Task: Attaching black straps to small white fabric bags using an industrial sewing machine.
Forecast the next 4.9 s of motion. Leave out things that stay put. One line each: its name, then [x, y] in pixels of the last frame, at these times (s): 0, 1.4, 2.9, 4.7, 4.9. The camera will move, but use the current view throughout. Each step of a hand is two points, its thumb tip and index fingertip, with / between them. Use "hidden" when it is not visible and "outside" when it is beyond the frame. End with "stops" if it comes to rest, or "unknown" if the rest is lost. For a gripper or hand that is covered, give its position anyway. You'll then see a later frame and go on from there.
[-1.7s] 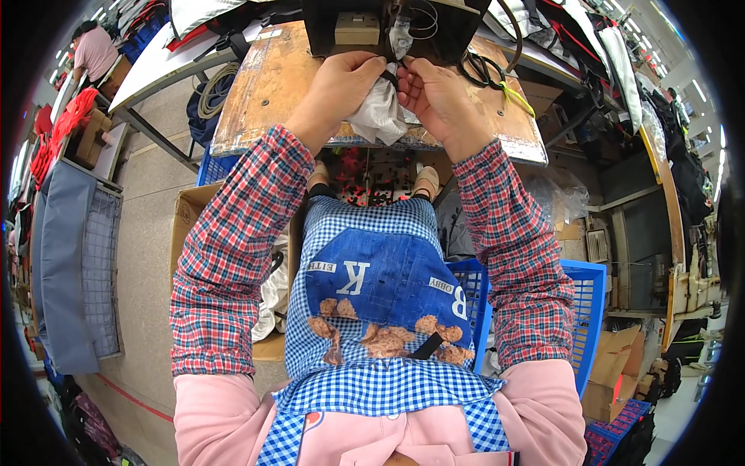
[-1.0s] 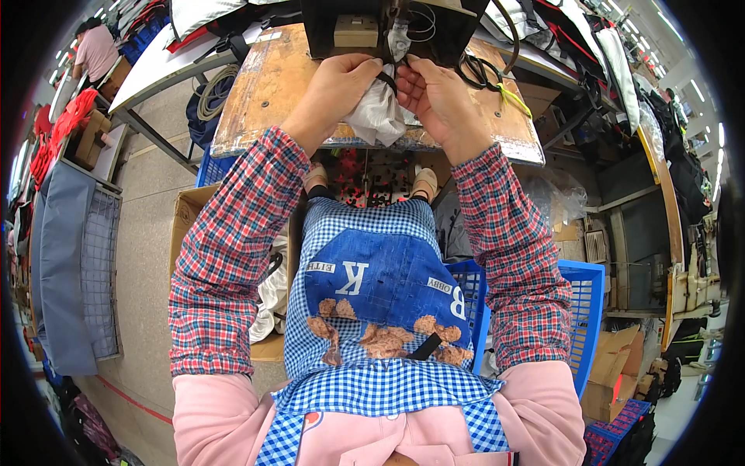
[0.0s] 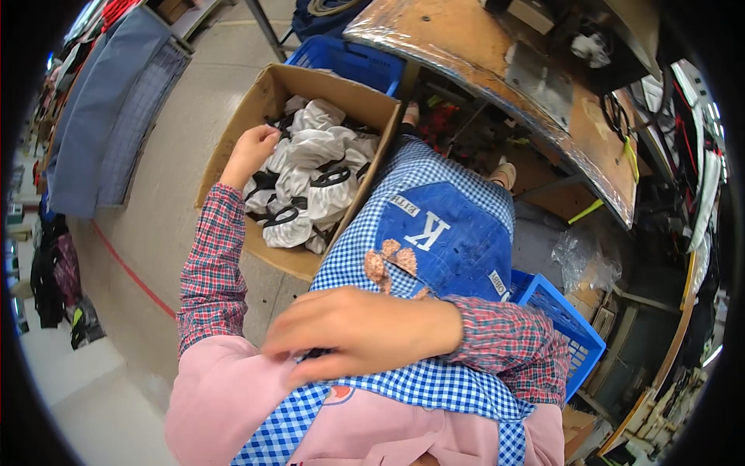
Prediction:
white fabric bag with black strap: hidden [279, 114] [471, 201] [447, 192] [479, 119]
left hand: [279, 136]/[281, 135] [297, 145]/[293, 118] [410, 160]/[412, 121] [475, 169]/[484, 155] [512, 103]/[522, 105]
right hand: [299, 372]/[277, 344] [434, 217]/[422, 226] [500, 190]/[487, 169] [530, 179]/[530, 167] [564, 127]/[561, 119]

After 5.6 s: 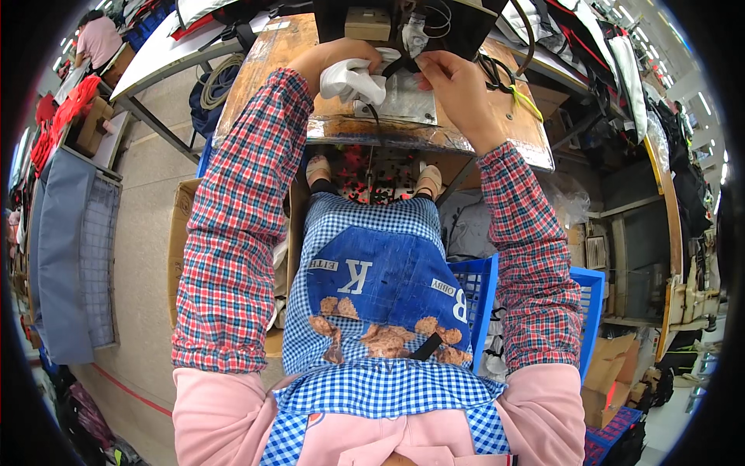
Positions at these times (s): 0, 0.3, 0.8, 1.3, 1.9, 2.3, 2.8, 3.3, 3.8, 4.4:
white fabric bag with black strap: [356, 79] [358, 76] [352, 77] [345, 163] [355, 182] [366, 155] [383, 114] [387, 111] stops
left hand: [369, 80]/[369, 81] [371, 79]/[368, 71] [364, 82]/[363, 75] [371, 137]/[378, 124] [369, 145]/[382, 133] [377, 112]/[378, 116] [388, 69]/[388, 68] stops
right hand: [421, 61]/[417, 60] [422, 57]/[417, 56] [424, 52]/[420, 50] [404, 110]/[388, 116] [404, 130]/[391, 137] [416, 100]/[407, 112] [424, 62]/[417, 70] [426, 57]/[416, 63] [429, 57]/[418, 62] [436, 54]/[426, 57]

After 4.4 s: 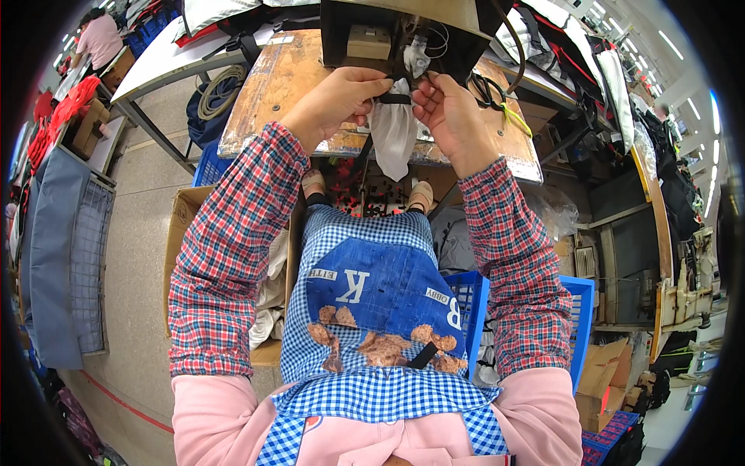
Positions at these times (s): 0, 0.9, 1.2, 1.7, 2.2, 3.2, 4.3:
white fabric bag with black strap: [393, 128] [388, 129] [392, 129] [390, 181] [386, 203] [389, 206] [371, 136]
right hand: [435, 75]/[426, 78] [503, 204]/[504, 192] [503, 208]/[501, 199] [458, 164]/[448, 153] [443, 163]/[434, 161] [443, 170]/[434, 171] [438, 82]/[429, 79]

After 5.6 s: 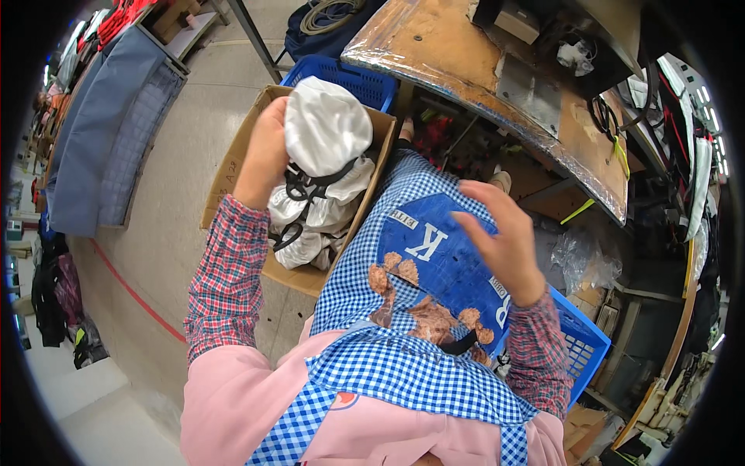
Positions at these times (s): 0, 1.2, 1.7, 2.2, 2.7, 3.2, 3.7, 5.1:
white fabric bag with black strap: [325, 130] [453, 188] [427, 240] [429, 211] [479, 97] [507, 70] [509, 69] [484, 158]
left hand: [315, 113]/[317, 104] [456, 220]/[470, 176] [448, 221]/[448, 196] [470, 199]/[483, 185] [510, 85]/[510, 93] [526, 70]/[526, 70] [536, 58]/[534, 67] [487, 138]/[514, 111]
right hand: [461, 221]/[470, 190] [481, 198]/[481, 181] [487, 224]/[491, 202] [509, 210]/[506, 190] [556, 109]/[552, 104] [567, 79]/[560, 77] [569, 77]/[562, 76] [506, 128]/[502, 131]

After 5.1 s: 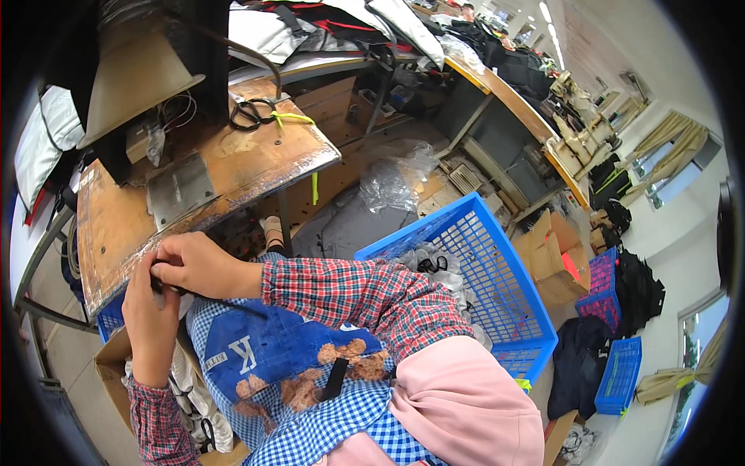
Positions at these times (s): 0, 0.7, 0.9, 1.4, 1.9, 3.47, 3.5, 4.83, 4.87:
white fabric bag with black strap: [172, 297] [167, 294] [159, 265] [164, 227] [167, 224] [171, 221] [171, 221] [164, 262] [162, 260]
left hand: [161, 285]/[152, 251] [154, 252]/[159, 238] [149, 221]/[152, 217] [152, 182]/[159, 183] [154, 173]/[163, 176] [151, 170]/[165, 176] [151, 170]/[166, 176] [158, 213]/[168, 214] [157, 210]/[167, 213]
right hand: [158, 268]/[165, 265] [171, 223]/[176, 234] [168, 196]/[172, 208] [173, 162]/[175, 171] [176, 155]/[178, 162] [178, 148]/[177, 157] [178, 148]/[177, 157] [180, 202]/[179, 203] [179, 198]/[179, 201]

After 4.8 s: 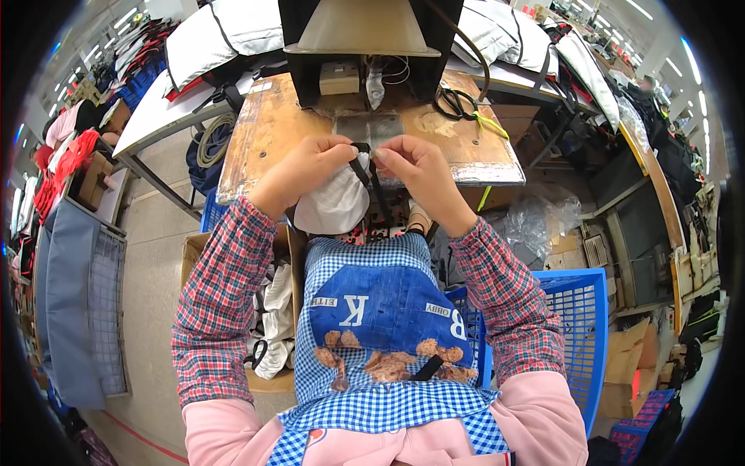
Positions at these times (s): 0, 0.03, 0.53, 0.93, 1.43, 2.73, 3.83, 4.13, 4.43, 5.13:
white fabric bag with black strap: [335, 198] [334, 196] [336, 174] [338, 167] [340, 162] [349, 244] [331, 197] [336, 174] [338, 164] [367, 236]
left hand: [352, 152]/[357, 158] [352, 150]/[356, 157] [355, 126]/[360, 136] [358, 118]/[359, 126] [358, 108]/[361, 119] [374, 190]/[376, 206] [359, 144]/[354, 159] [359, 119]/[357, 136] [361, 111]/[359, 127] [376, 176]/[379, 184]
right hand: [381, 154]/[376, 155] [382, 150]/[377, 152] [376, 135]/[369, 135] [378, 127]/[373, 128] [380, 116]/[374, 119] [393, 186]/[399, 185] [380, 146]/[374, 153] [380, 124]/[371, 131] [382, 114]/[373, 124] [374, 194]/[365, 199]

